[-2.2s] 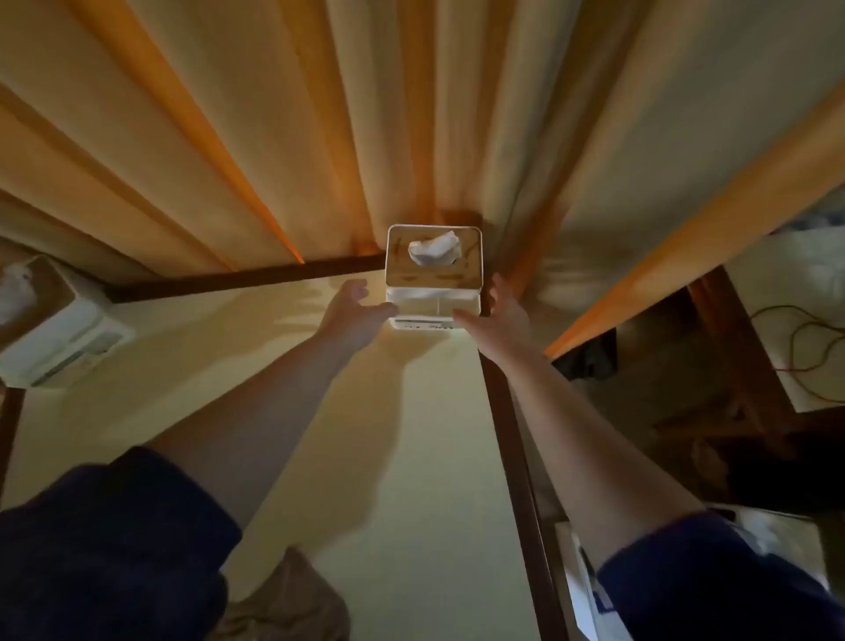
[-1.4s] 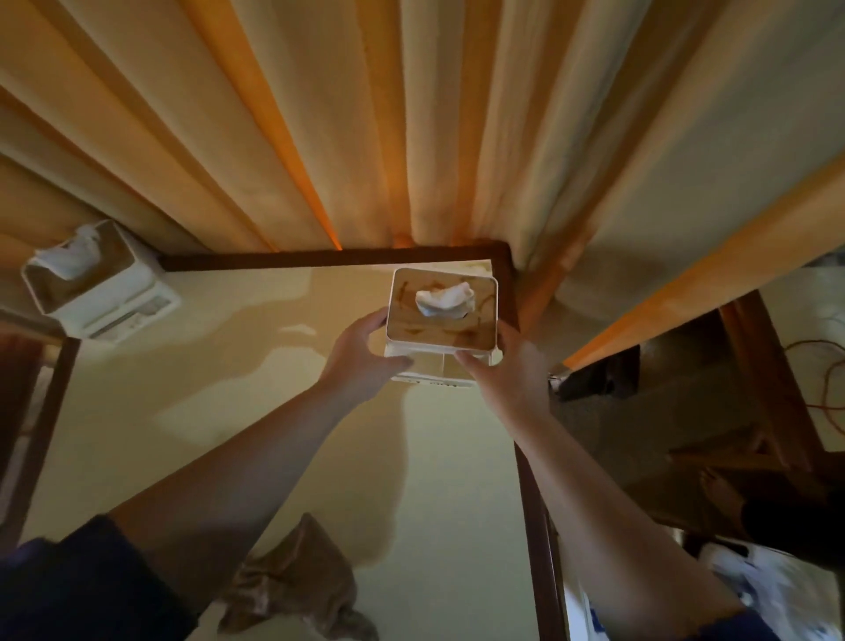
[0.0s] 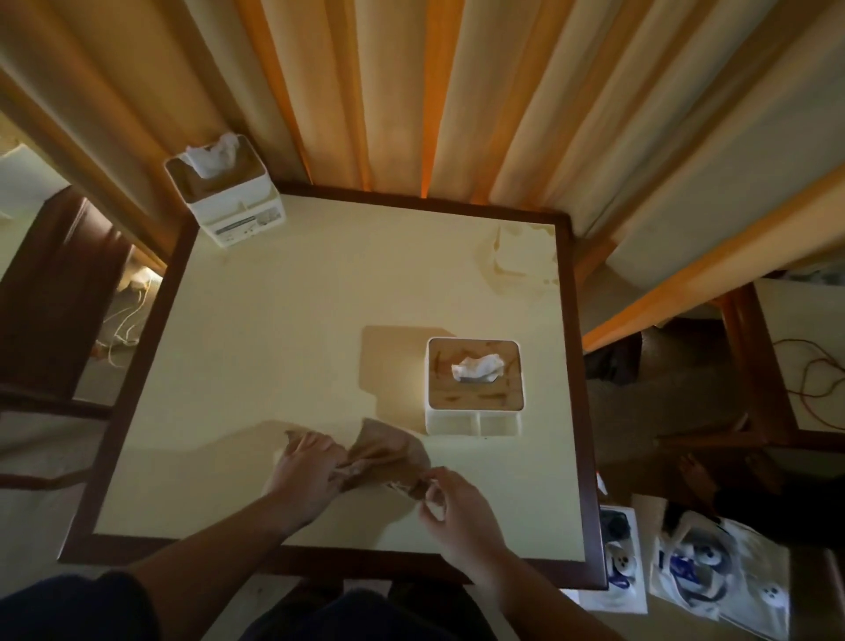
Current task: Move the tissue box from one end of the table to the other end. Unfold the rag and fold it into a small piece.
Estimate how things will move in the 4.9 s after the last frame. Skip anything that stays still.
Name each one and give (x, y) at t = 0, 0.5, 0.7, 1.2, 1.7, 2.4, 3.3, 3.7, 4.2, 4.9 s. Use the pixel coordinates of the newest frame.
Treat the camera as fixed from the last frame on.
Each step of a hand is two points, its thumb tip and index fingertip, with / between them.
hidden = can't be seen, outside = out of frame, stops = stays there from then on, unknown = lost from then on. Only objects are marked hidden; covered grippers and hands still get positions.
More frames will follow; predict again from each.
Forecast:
brown rag: (380, 457) (279, 489) (235, 488) (153, 522) (159, 493) (225, 336) (271, 453) (275, 451) (275, 449) (283, 449)
left hand: (342, 480)/(339, 470) (280, 480)/(286, 465) (236, 499)/(234, 471) (150, 479)/(144, 472) (125, 465)/(117, 459) (140, 367)/(149, 356) (212, 429)/(213, 429) (221, 422)/(214, 422) (223, 423)/(218, 422) (242, 417)/(235, 415)
right hand: (415, 501)/(417, 482) (293, 493)/(284, 484) (249, 508)/(266, 490) (200, 521)/(223, 497) (252, 490)/(258, 486) (340, 369)/(339, 366) (343, 442)/(359, 434) (345, 431)/(360, 432) (216, 477)/(226, 474) (225, 485)/(238, 475)

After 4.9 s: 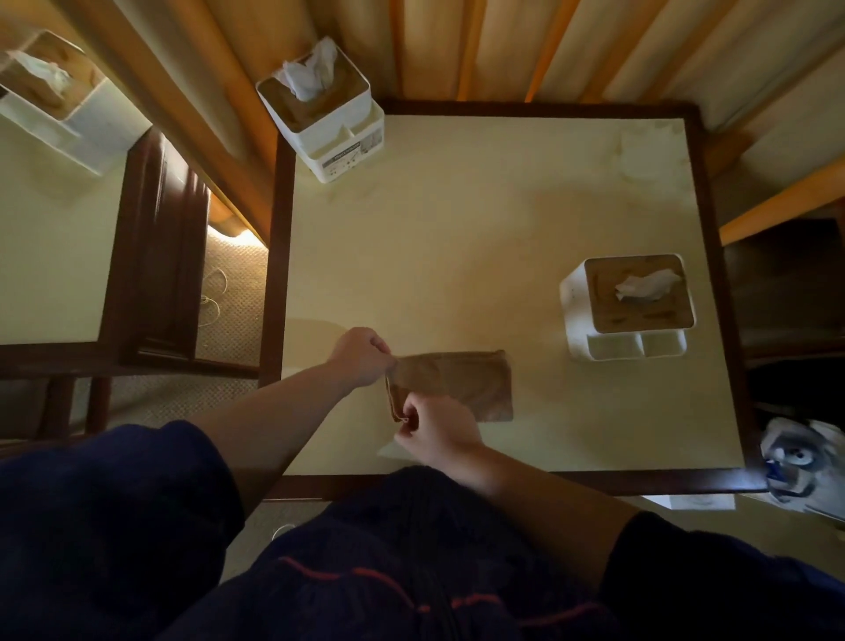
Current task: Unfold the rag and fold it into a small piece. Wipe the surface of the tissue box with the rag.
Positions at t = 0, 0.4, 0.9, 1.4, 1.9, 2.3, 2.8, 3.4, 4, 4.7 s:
brown rag: (450, 386) (476, 391) (490, 393) (476, 410) (558, 412) (716, 406) (784, 422) (711, 344) (684, 344) (674, 345)
left hand: (397, 360)/(388, 358) (481, 356)/(469, 358) (481, 345)/(487, 349) (455, 382)/(460, 376) (527, 404)/(532, 399) (683, 403)/(684, 399) (753, 404)/(758, 402) (672, 322)/(672, 321) (666, 308)/(663, 302) (663, 305)/(638, 319)
right hand: (399, 424)/(406, 415) (466, 418)/(476, 422) (514, 413)/(526, 409) (496, 400)/(490, 372) (569, 427)/(570, 413) (740, 407)/(743, 408) (797, 408)/(793, 404) (728, 320)/(730, 323) (688, 331)/(678, 320) (688, 337)/(685, 335)

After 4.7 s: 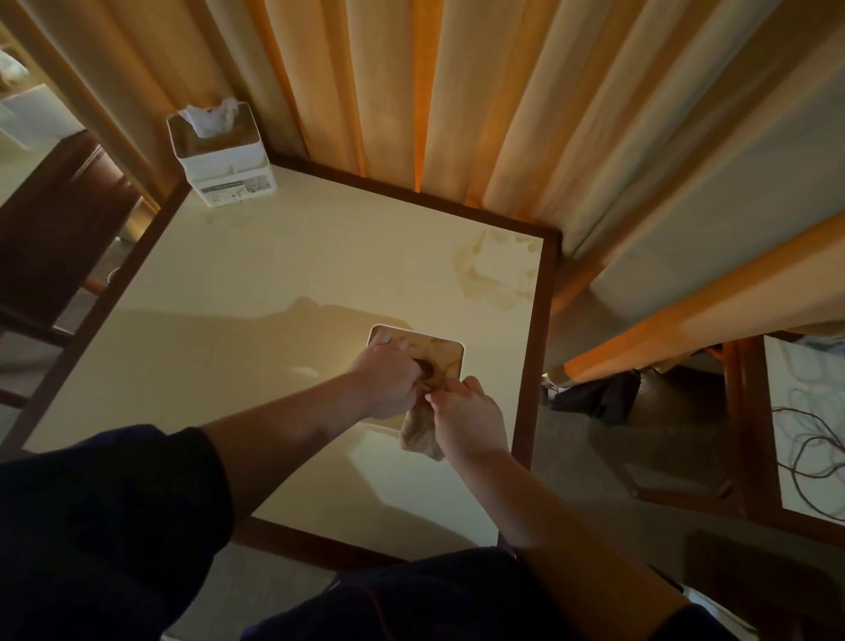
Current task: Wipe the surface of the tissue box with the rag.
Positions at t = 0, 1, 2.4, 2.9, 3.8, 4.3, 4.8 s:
brown rag: (422, 426) (434, 415) (439, 386) (428, 426) (436, 407) (435, 423) (444, 405)
left hand: (418, 383)/(399, 391) (417, 362)/(415, 333) stops
right hand: (442, 423)/(431, 418) (448, 364)/(442, 369) (457, 342)/(447, 343) (420, 412)/(432, 411) (441, 379)/(440, 372) (435, 394)/(435, 395) (450, 365)/(447, 356)

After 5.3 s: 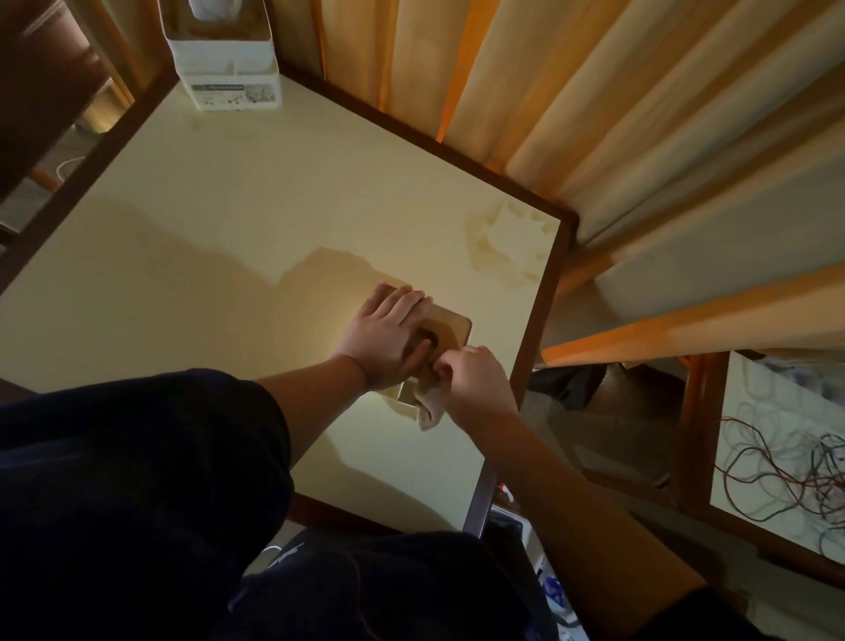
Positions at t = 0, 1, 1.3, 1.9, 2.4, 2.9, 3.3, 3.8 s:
white tissue box with wooden lid: (416, 346) (417, 346) (415, 347) (404, 388) (401, 385) stops
brown rag: (430, 399) (429, 400) (425, 405) (456, 425) (444, 428) (458, 429) (444, 451) (429, 445)
left hand: (427, 339)/(424, 299) (427, 338)/(423, 298) (438, 364)/(430, 299) (389, 378)/(448, 366) (416, 368)/(405, 317) (446, 440)/(443, 427) (426, 431)/(426, 428) (431, 444)/(439, 438)
right hand: (436, 368)/(437, 376) (430, 379)/(440, 387) (436, 382)/(436, 384) (465, 422)/(458, 416) (448, 416)/(448, 405) (460, 434)/(462, 419) (458, 452)/(468, 435) (452, 443)/(452, 422)

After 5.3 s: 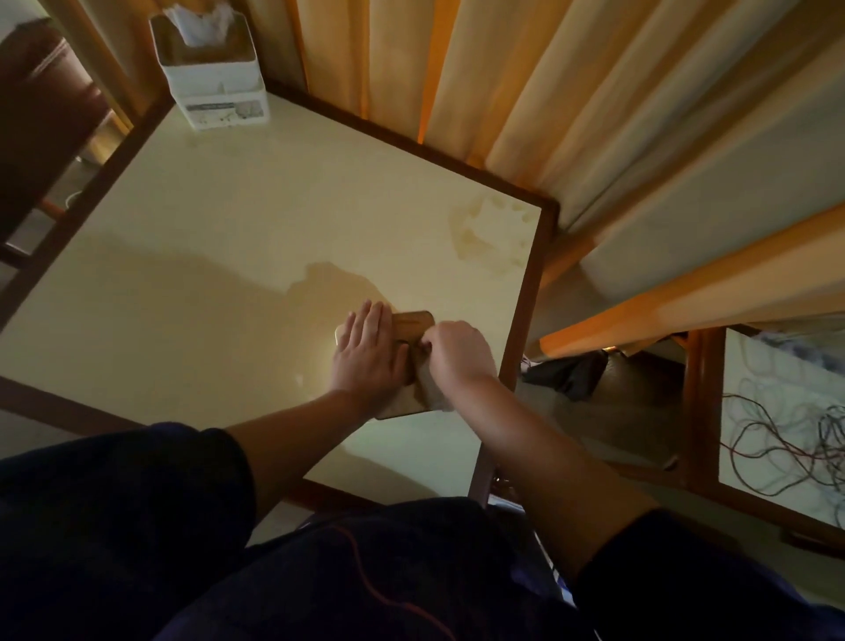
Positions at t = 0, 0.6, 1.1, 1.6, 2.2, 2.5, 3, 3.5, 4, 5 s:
brown rag: (430, 381) (429, 406) (429, 380) (431, 392) (429, 386) (419, 354) (422, 422) (420, 361) (429, 409) (423, 360)
right hand: (441, 342)/(426, 334) (430, 380)/(427, 383) (435, 340)/(420, 341) (429, 368)/(426, 362) (438, 348)/(419, 348) (427, 316)/(413, 317) (428, 409)/(425, 412) (438, 321)/(423, 326) (428, 385)/(425, 385) (427, 330)/(416, 323)

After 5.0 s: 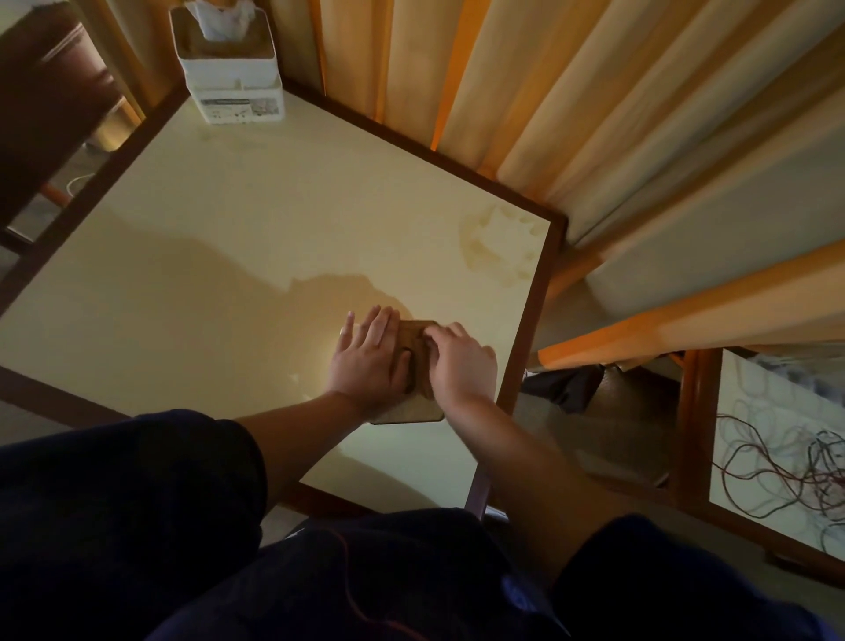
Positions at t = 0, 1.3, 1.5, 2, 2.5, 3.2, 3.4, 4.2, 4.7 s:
white tissue box with wooden lid: (396, 371) (384, 390) (382, 387) (376, 379) stops
brown rag: (429, 370) (415, 437) (421, 430) (429, 419) (422, 430) (426, 368) (423, 428) (427, 395) (428, 399)
left hand: (405, 350)/(391, 315) (404, 409)/(360, 345) (419, 438)/(351, 351) (366, 440)/(379, 328) (393, 378)/(376, 328) (390, 370)/(369, 331) (389, 372)/(369, 330) (391, 376)/(371, 332) (396, 378)/(374, 332)
right hand: (435, 340)/(424, 332) (426, 405)/(424, 391) (430, 412)/(424, 400) (451, 404)/(446, 395) (421, 429)/(423, 405) (420, 377)/(411, 368) (423, 410)/(415, 409) (425, 390)/(416, 383) (429, 370)/(413, 366)

